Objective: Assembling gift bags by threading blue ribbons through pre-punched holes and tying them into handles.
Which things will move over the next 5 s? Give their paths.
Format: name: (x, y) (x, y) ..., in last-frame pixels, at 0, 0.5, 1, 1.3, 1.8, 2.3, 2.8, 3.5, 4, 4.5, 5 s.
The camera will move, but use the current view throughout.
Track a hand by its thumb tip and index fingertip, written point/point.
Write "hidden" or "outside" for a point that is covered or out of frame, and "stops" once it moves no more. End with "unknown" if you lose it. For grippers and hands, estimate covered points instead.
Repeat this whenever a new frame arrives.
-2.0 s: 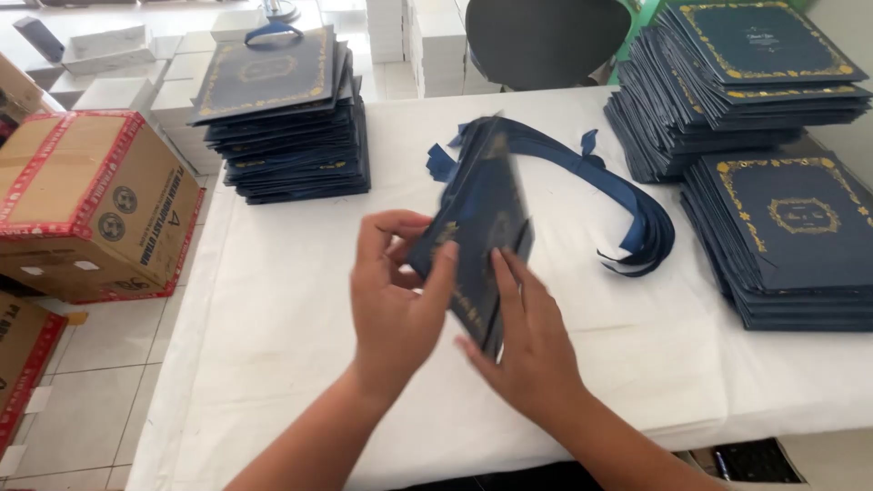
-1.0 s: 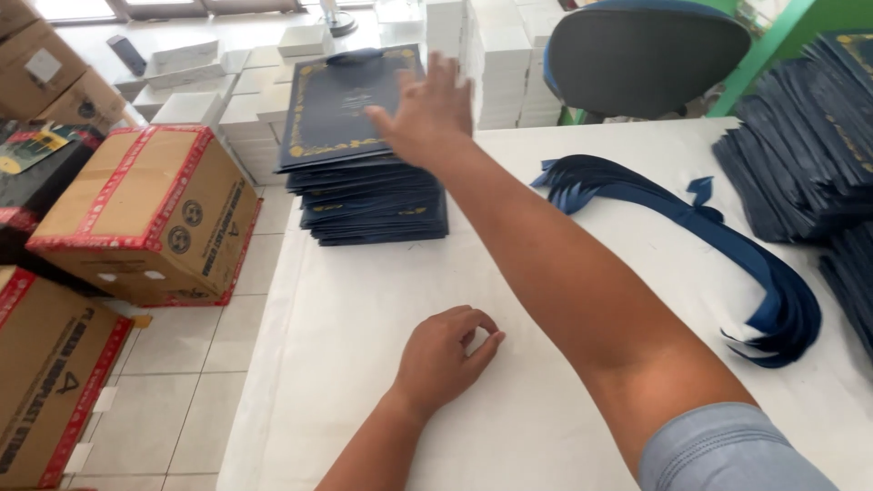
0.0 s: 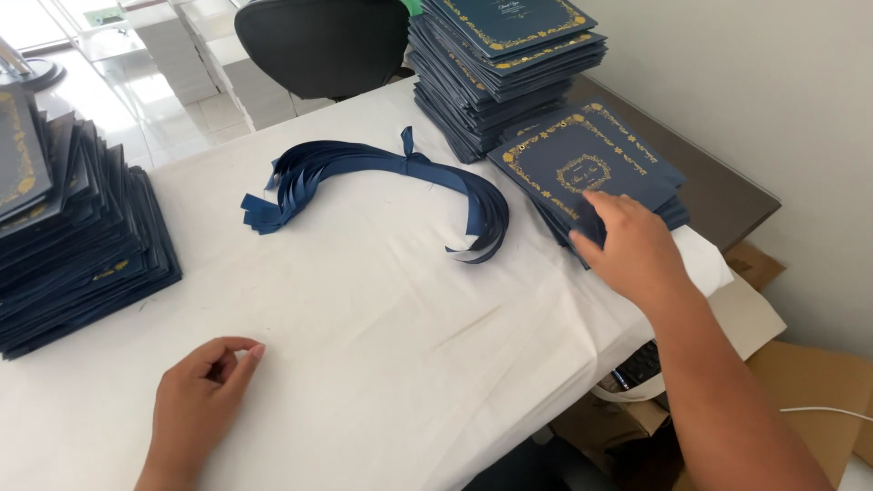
navy gift bag with gold border: (587, 173) (383, 370) (364, 382) (363, 379) (363, 379) (327, 368) stops
blue satin ribbon: hidden hidden hidden (473, 180) (509, 87) (308, 355) (356, 216) (331, 250) (345, 242) (366, 250) (358, 249)
left hand: (254, 352)/(257, 360) (220, 307)/(232, 278) (379, 419)/(384, 336) (370, 423)/(380, 343) (366, 422)/(376, 341) (344, 364)/(321, 314) (313, 336)/(272, 297) (264, 281)/(275, 276) (321, 280)/(315, 270) (308, 294)/(307, 288) (296, 295)/(298, 284)
right hand: (577, 234)/(589, 194) outside/(346, 410) (456, 170)/(464, 171) (453, 178)/(472, 172) (550, 76)/(540, 82) (336, 352)/(317, 355) (360, 241)/(359, 236) (300, 294)/(310, 314) (318, 291)/(299, 275) (322, 293)/(312, 287) (311, 285)/(307, 287)

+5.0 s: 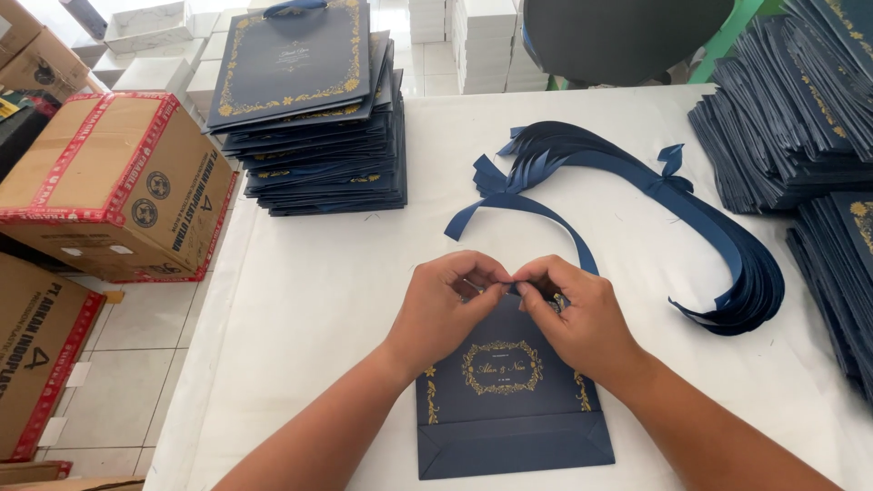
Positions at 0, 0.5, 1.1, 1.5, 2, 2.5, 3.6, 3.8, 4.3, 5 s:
navy gift bag with gold border: (505, 375) (505, 375) (505, 375) (505, 375) (505, 375) (505, 375) (505, 375) (505, 375) (505, 375) (506, 398)
blue satin ribbon: (591, 266) (590, 260) (592, 262) (593, 266) (590, 267) (590, 265) (582, 262) (580, 260) (580, 258) (611, 280)
left hand: (505, 286)/(510, 276) (502, 270)/(508, 254) (516, 280)/(512, 265) (517, 281)/(516, 271) (514, 290)/(513, 280) (508, 289)/(515, 283) (492, 283)/(508, 260) (502, 283)/(513, 274) (518, 282)/(518, 274) (481, 310)/(486, 304)
right hand: (519, 281)/(513, 281) (520, 282)/(515, 274) (518, 284)/(516, 277) (522, 282)/(517, 281) (521, 283)/(516, 286) (522, 287)/(518, 284) (523, 286)/(519, 283) (521, 285)/(515, 284) (522, 280)/(522, 284) (511, 304)/(521, 309)

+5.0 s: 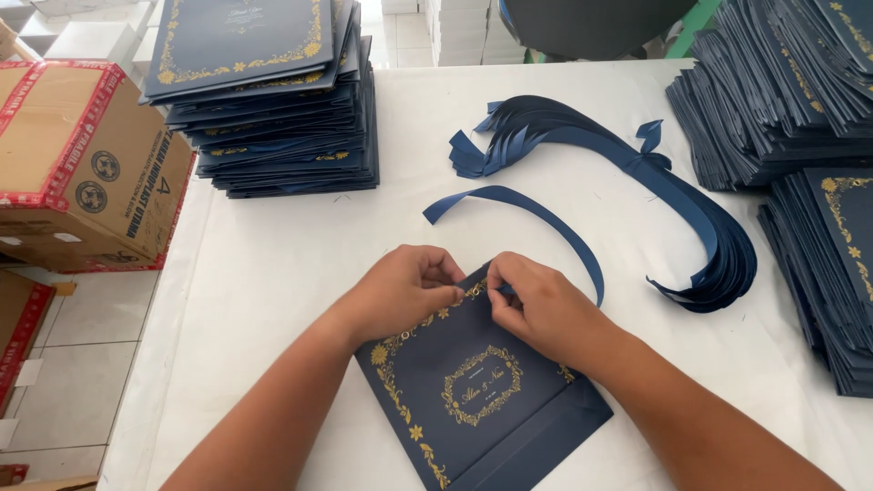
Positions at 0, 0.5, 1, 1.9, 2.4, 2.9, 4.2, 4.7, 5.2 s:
navy gift bag with gold border: (484, 387) (491, 389) (497, 385) (498, 390) (509, 395) (500, 383) (529, 426) stops
blue satin ribbon: (589, 262) (586, 259) (585, 260) (583, 261) (582, 258) (539, 252) (459, 314) (448, 312) (405, 258)
left hand: (457, 297)/(462, 290) (465, 301)/(472, 292) (474, 302)/(475, 286) (473, 301)/(473, 285) (466, 293)/(469, 278) (444, 261)/(455, 247) (489, 302)/(470, 293) (458, 268)/(459, 269) (243, 188)/(284, 167)
right hand: (488, 289)/(498, 293) (483, 292)/(492, 297) (487, 284)/(493, 289) (482, 293)/(491, 295) (484, 303)/(485, 276) (523, 331)/(522, 298) (499, 290)/(512, 294) (484, 236)/(501, 247) (488, 251)/(490, 289)

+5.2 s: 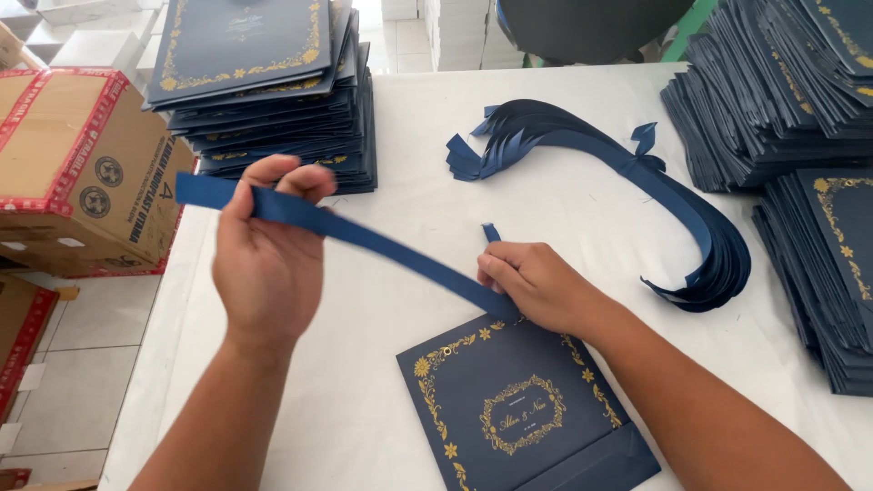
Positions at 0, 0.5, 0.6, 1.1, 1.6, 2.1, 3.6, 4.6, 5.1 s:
blue satin ribbon: (402, 256) (500, 252) (483, 256) (472, 398) (489, 376) (411, 288) (460, 404) (472, 387) (464, 383)
left hand: (244, 187)/(284, 167) (462, 304)/(479, 303) (484, 346)/(492, 331) (451, 296)/(462, 304) (415, 240)/(421, 260) (252, 177)/(262, 179) (471, 297)/(476, 313) (434, 273)/(438, 220) (456, 290)/(456, 270)
right hand: (485, 250)/(488, 287) (535, 288)/(554, 221) (576, 287)/(516, 256) (488, 292)/(446, 323) (448, 310)/(463, 285) (489, 253)/(448, 281) (467, 322)/(464, 249) (469, 312)/(482, 302) (468, 304)/(473, 294)

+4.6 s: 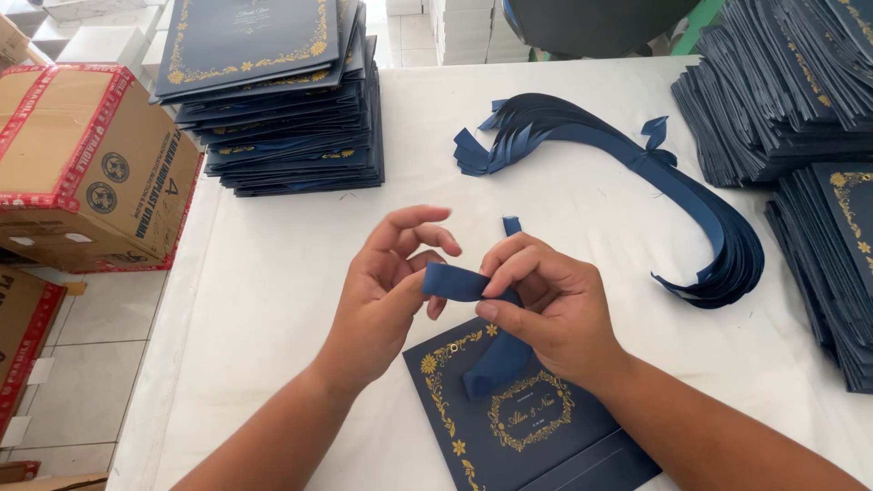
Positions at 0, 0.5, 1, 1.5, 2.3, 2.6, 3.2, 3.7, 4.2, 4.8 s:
blue satin ribbon: (480, 383) (473, 379) (468, 375) (474, 389) (465, 376) (461, 379) (465, 384) (468, 375) (472, 384) (478, 373)
left hand: (442, 268)/(446, 215) (464, 285)/(464, 265) (470, 275)/(465, 264) (471, 271)/(468, 257) (470, 275)/(470, 267) (463, 270)/(475, 264) (472, 295)/(471, 280) (469, 283)/(469, 282) (471, 282)/(465, 281) (473, 273)/(471, 270)
right hand: (478, 308)/(490, 298) (476, 299)/(482, 289) (470, 291)/(463, 288) (476, 283)/(467, 281) (477, 275)/(471, 276) (482, 273)/(475, 280) (477, 294)/(475, 298) (474, 298)/(477, 288) (486, 283)/(480, 291) (485, 275)/(482, 278)

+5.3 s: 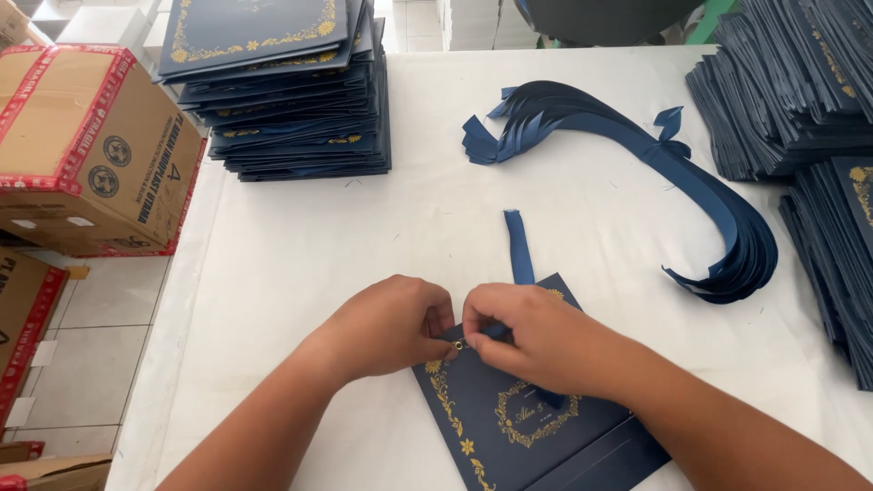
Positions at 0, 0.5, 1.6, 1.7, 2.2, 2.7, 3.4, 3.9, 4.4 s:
navy gift bag with gold border: (540, 413) (533, 399) (531, 393) (532, 393) (532, 393) (534, 400) (508, 421) stops
blue satin ribbon: (548, 396) (516, 271) (508, 269) (510, 269) (509, 269) (537, 382) (488, 366) (483, 343) (485, 332)
left hand: (439, 353)/(443, 335) (431, 307)/(458, 320) (444, 320)/(452, 322) (447, 319)/(452, 321) (448, 315)/(452, 320) (436, 311)/(454, 280) (430, 271)/(386, 297) (427, 292)/(416, 296) (458, 272)/(438, 271)
right hand: (476, 337)/(478, 342) (472, 327)/(483, 332) (470, 330)/(478, 336) (465, 327)/(482, 338) (465, 323)/(482, 337) (481, 306)/(478, 307) (525, 273)/(554, 292) (519, 252)/(528, 263) (519, 255)/(543, 269)

